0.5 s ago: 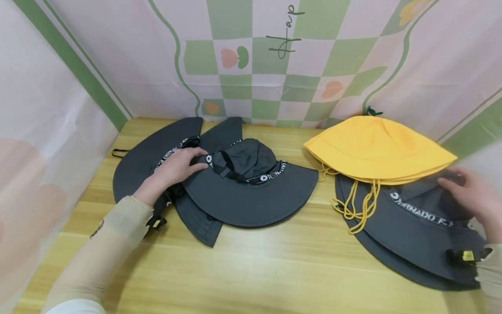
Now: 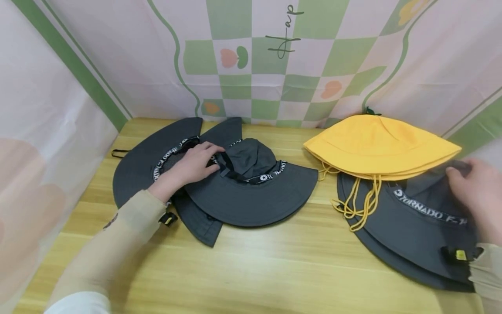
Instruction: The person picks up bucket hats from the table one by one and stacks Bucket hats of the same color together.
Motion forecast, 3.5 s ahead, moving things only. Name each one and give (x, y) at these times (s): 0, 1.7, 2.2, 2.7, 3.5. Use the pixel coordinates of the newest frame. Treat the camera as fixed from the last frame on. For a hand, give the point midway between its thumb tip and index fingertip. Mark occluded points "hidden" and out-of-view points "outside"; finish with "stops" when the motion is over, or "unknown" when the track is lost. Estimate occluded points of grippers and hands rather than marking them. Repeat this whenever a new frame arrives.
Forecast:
stack of yellow bucket hats: (380, 155) (369, 151) (364, 157) (312, 146) hidden
yellow bucket hat with sprout: (381, 145) (369, 142) (365, 146) (310, 140) hidden
dark gray bucket hat: (250, 184) (235, 175) stops
pair of stacked dark gray bucket hats: (414, 220) (429, 209) hidden hidden (365, 159)
left hand: (233, 157) (349, 161) (348, 165) (340, 158) (309, 101)
right hand: (468, 170) (483, 148) unknown

